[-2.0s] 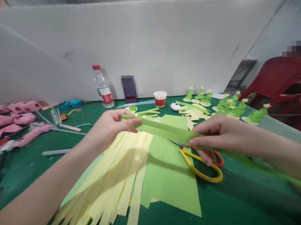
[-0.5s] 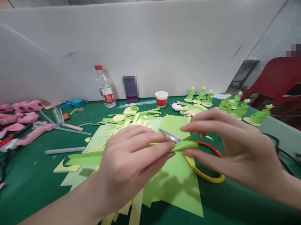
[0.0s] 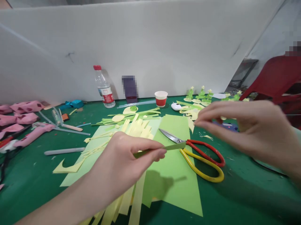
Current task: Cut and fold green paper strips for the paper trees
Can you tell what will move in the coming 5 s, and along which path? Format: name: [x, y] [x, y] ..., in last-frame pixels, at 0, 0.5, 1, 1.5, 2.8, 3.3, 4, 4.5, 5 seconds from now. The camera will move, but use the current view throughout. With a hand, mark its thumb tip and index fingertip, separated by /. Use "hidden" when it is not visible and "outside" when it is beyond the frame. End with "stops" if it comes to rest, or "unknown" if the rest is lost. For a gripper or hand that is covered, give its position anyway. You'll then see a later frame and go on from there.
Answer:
long green paper strip: [143, 153] [174, 150] [173, 163] [176, 168] [177, 171] [157, 144] [170, 153] [175, 144] [180, 149]
left hand: [166, 150]/[168, 161] [173, 156]/[176, 172] [181, 168]/[177, 184] [178, 178]/[171, 193] [180, 181]/[172, 194] [158, 150]/[153, 162] [157, 161]/[155, 174] [155, 153]/[150, 169] [160, 150]/[159, 166]
right hand: [197, 124]/[197, 133] [190, 140]/[199, 148] [177, 158]/[177, 168] [184, 167]/[192, 179] [190, 171]/[194, 177] [205, 118]/[213, 128] [209, 142]/[226, 155] [206, 143]/[196, 138] [192, 150]/[207, 166]

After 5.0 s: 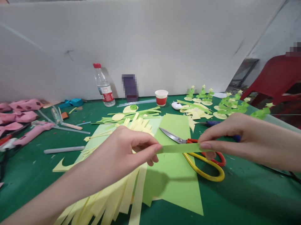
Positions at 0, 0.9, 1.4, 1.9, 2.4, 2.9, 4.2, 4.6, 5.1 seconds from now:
long green paper strip: [181, 148] [177, 159] [175, 157] [185, 148] [191, 163] [190, 146] [194, 161] [193, 149] [193, 144]
left hand: [161, 149]/[160, 164] [178, 161]/[180, 164] [164, 154]/[167, 162] [149, 129]/[149, 133] [169, 160]/[175, 165] [147, 131]/[146, 137] [170, 153]/[169, 166] [158, 139]/[154, 150] [147, 133]/[142, 143]
right hand: [194, 148]/[209, 164] [179, 162]/[185, 176] [185, 157]/[193, 173] [193, 148]/[201, 161] [184, 160]/[190, 175] [197, 149]/[208, 160] [179, 156]/[187, 166] [183, 144]/[191, 153] [194, 148]/[204, 152]

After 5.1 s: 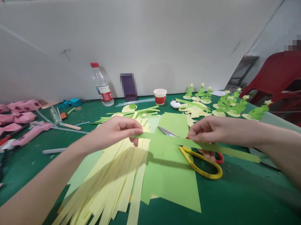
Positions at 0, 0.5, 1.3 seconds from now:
long green paper strip: [190, 143] [172, 134] [205, 134]
left hand: [144, 132]/[140, 143] [130, 134]/[131, 137] [165, 147]/[159, 154]
right hand: [191, 146]/[201, 151] [208, 129]/[224, 137] [220, 130]/[237, 138]

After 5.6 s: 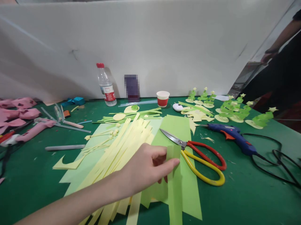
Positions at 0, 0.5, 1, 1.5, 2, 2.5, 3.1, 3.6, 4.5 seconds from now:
long green paper strip: [175, 191] [175, 190] [179, 192] [183, 188] [168, 184] [153, 187] [163, 152] [163, 164] [147, 191]
left hand: [181, 161]/[167, 179] [180, 161]/[167, 179] [184, 161]/[169, 177] [180, 154]/[175, 171] [177, 142]/[181, 150] [174, 138]/[169, 147] [181, 155]/[172, 136] [175, 160]/[173, 180] [179, 155]/[186, 172]

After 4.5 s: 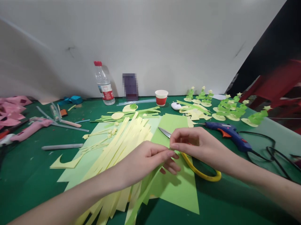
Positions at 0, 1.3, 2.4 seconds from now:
long green paper strip: [146, 187] [133, 114] [150, 138]
scissors with red and yellow handles: [189, 150] [189, 150] [194, 153]
right hand: [169, 145]/[173, 151] [190, 113]/[195, 119] [205, 164]/[192, 143]

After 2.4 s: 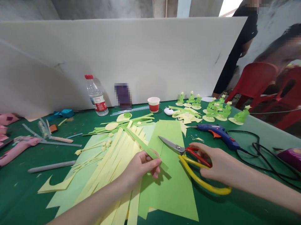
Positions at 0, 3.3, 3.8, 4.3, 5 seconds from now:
long green paper strip: [145, 148] [149, 147] [150, 143] [144, 136] [149, 141]
scissors with red and yellow handles: [190, 157] hidden [208, 190] [207, 157] [193, 156]
left hand: [162, 159]/[159, 162] [171, 161]/[168, 167] [171, 159]/[169, 159] [159, 139]/[155, 141] [168, 152]/[164, 159]

